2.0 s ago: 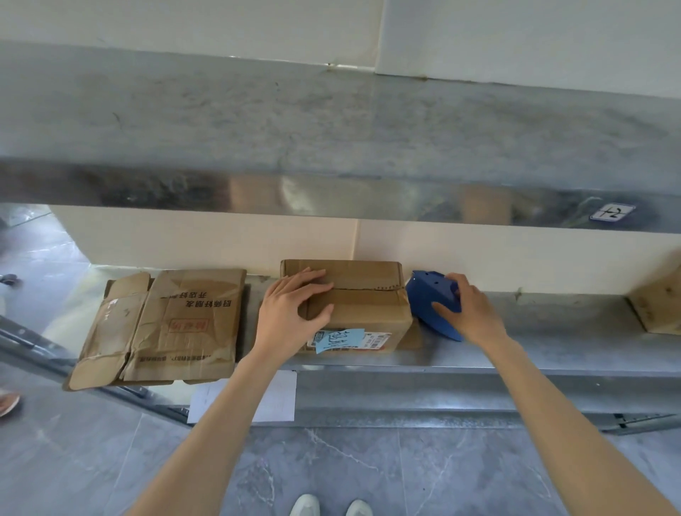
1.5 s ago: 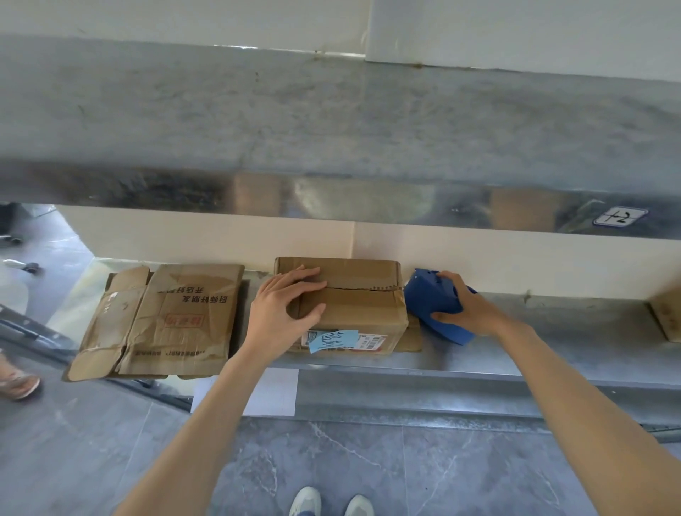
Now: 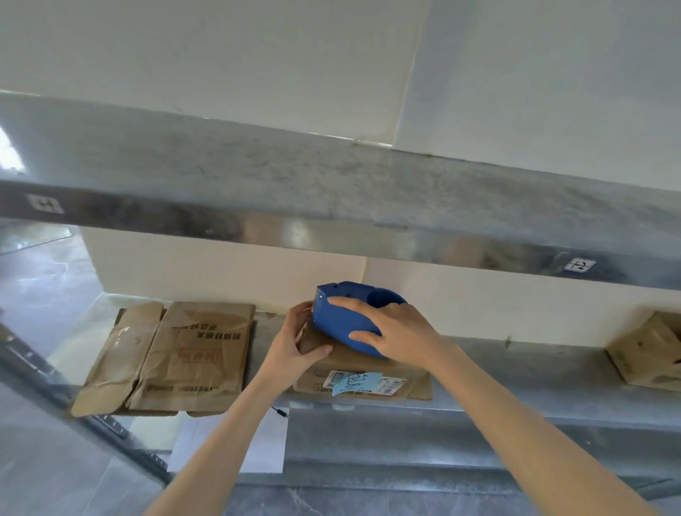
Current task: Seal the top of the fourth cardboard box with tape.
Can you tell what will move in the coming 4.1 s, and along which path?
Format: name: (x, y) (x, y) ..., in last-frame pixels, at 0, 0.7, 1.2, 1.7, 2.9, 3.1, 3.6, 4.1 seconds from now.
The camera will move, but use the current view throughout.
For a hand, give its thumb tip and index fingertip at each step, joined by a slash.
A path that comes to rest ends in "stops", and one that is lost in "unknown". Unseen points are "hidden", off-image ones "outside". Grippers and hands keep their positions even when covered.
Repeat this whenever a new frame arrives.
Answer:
blue tape dispenser: (359, 316) (354, 317) (362, 319) (407, 336) (398, 324) stops
left hand: (329, 348)/(316, 307) (309, 303)/(324, 284) (310, 303)/(320, 300) (310, 328)/(300, 309) (294, 317)/(294, 325) (295, 324)/(295, 332) (303, 327)/(300, 335) (349, 356)/(336, 300)
right hand: (352, 327)/(335, 291) (350, 333)/(333, 298) (358, 333)/(337, 297) (402, 334)/(382, 299) (375, 321)/(361, 293) stops

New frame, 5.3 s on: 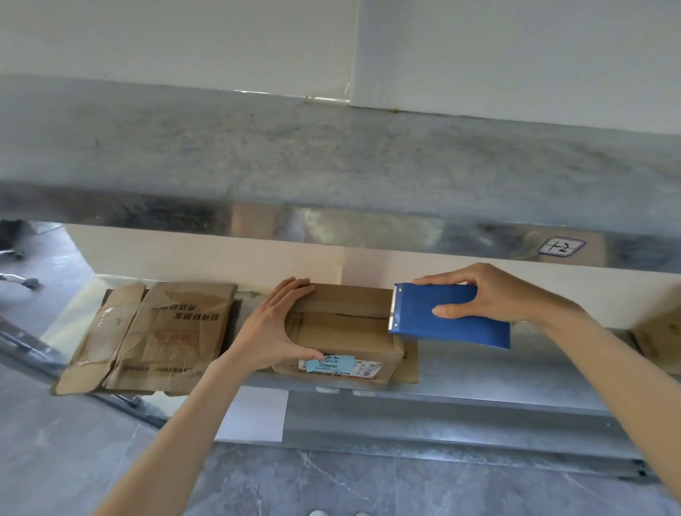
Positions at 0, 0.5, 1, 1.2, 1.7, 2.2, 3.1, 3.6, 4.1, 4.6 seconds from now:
blue tape dispenser: (449, 315) (477, 320) (465, 323) (456, 333) (446, 335) (446, 335) (454, 335) stops
right hand: (435, 314)/(416, 283) (462, 322)/(440, 288) (440, 320)/(423, 291) (432, 330)/(415, 301) (435, 337)/(452, 313) (442, 324)/(452, 312) (384, 297)/(390, 273) (355, 301)/(350, 270) (339, 338)/(328, 301) (341, 333)/(335, 294)

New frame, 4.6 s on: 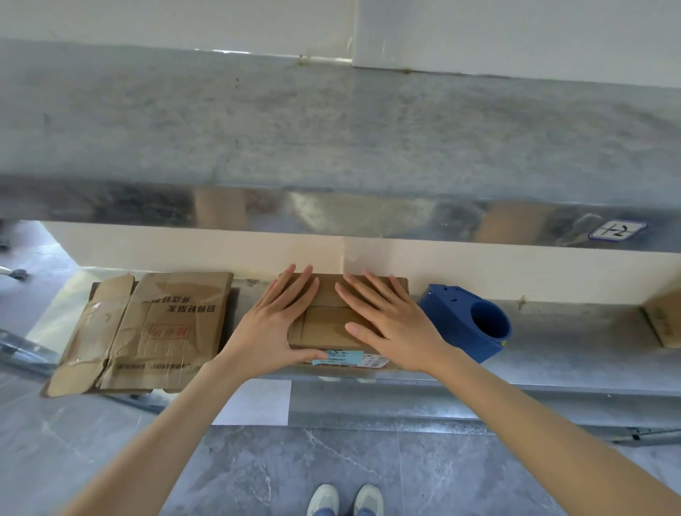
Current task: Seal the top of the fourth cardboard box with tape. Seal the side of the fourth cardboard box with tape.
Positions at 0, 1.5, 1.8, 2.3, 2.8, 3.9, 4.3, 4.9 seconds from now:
brown cardboard box with blue label: (340, 320) (338, 319) (339, 318) (339, 315) (342, 315) (377, 334) stops
blue tape dispenser: (465, 321) (465, 321) (465, 321) (465, 321) (465, 321) (482, 331) (478, 326) (468, 318)
left hand: (330, 353)/(317, 276) (330, 351)/(311, 272) (328, 351)/(312, 274) (334, 346)/(329, 283) (330, 344)/(315, 266) (371, 356)/(329, 323) (373, 371)/(336, 337) (352, 396)/(322, 355)
right hand: (348, 324)/(340, 282) (365, 314)/(355, 283) (364, 312)/(353, 282) (353, 333)/(340, 295) (366, 303)/(359, 275) (453, 313)/(439, 282) (457, 341)/(448, 289) (458, 332)/(444, 276)

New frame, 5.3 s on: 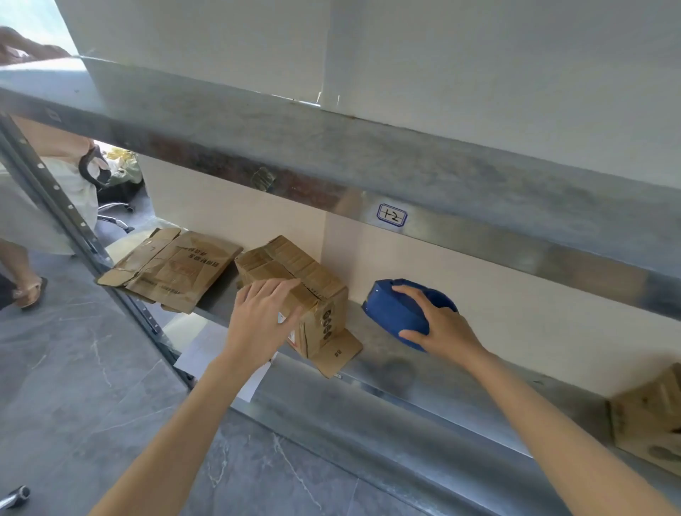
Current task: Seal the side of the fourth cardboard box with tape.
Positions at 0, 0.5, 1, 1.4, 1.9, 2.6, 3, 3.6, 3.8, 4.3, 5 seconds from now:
brown cardboard box with blue label: (296, 297) (296, 297) (296, 297) (296, 297) (296, 297) (296, 297) (287, 286) (289, 285) (287, 285) (275, 300) (277, 301)
blue tape dispenser: (408, 312) (389, 319) (365, 326) (361, 332) (381, 332) (376, 319) (374, 313) (376, 311) (373, 311) (341, 319) (380, 304)
left hand: (299, 304)/(296, 280) (330, 312)/(354, 291) (313, 319)/(331, 306) (307, 320)/(319, 308) (287, 323)/(295, 308) (299, 322)/(307, 313) (302, 317)/(302, 317) (306, 328)/(300, 314) (327, 338)/(320, 298) (294, 342)/(307, 299) (286, 340)/(300, 300)
right hand: (400, 330)/(398, 285) (387, 346)/(372, 300) (367, 355)/(346, 309) (365, 353)/(344, 304) (383, 346)/(358, 302) (379, 329)/(360, 293) (381, 331)/(358, 296) (382, 326)/(359, 291) (377, 324)/(354, 288) (350, 334)/(323, 302) (385, 316)/(365, 282)

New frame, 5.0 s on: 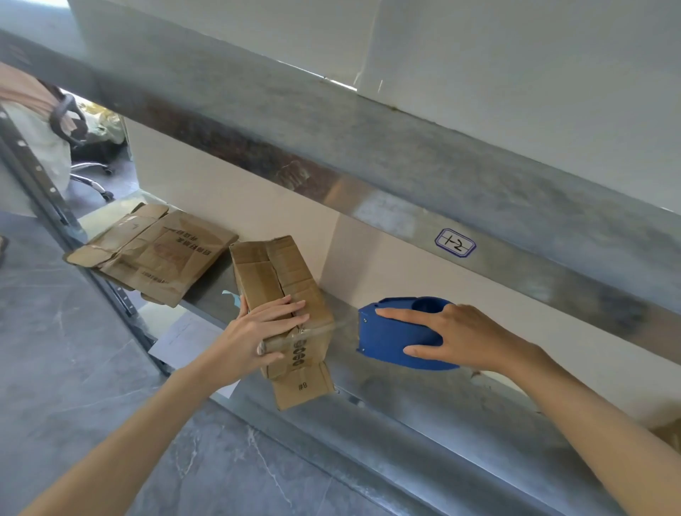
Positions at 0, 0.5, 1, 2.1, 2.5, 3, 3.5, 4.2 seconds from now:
blue tape dispenser: (408, 333) (385, 320) (366, 320) (407, 340) stops
left hand: (286, 352)/(306, 309) (285, 351)/(307, 308) (286, 349)/(309, 308) (296, 344)/(293, 314) (293, 345)/(291, 316) (275, 333)/(290, 316) (264, 333)/(283, 319) (266, 346)/(280, 328)
right hand: (404, 340)/(388, 302) (376, 324)/(358, 283) (347, 325)/(337, 288) (338, 337)/(342, 292) (311, 333)/(307, 304) (311, 313)/(307, 310) (320, 311)/(308, 305) (331, 321)/(310, 310)

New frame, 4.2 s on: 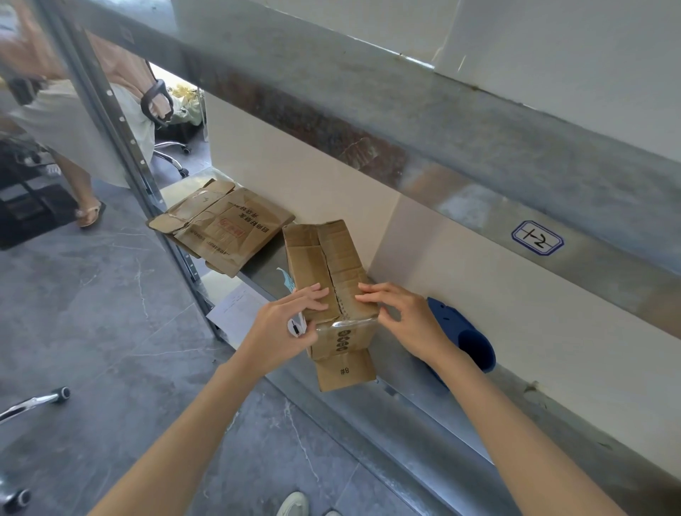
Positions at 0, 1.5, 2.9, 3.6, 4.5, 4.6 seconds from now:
brown cardboard box with blue label: (330, 293) (332, 290) (334, 296) (324, 284) (309, 276) (306, 276)
left hand: (313, 324)/(327, 309) (338, 315)/(331, 304) (325, 336)/(329, 298) (299, 277)/(310, 234) (251, 301)/(285, 231) (246, 303)/(282, 237)
right hand: (378, 309)/(359, 295) (351, 306)/(360, 299) (340, 319)/(353, 287) (358, 311)/(375, 288) (337, 313)/(368, 264) (340, 309)/(368, 264)

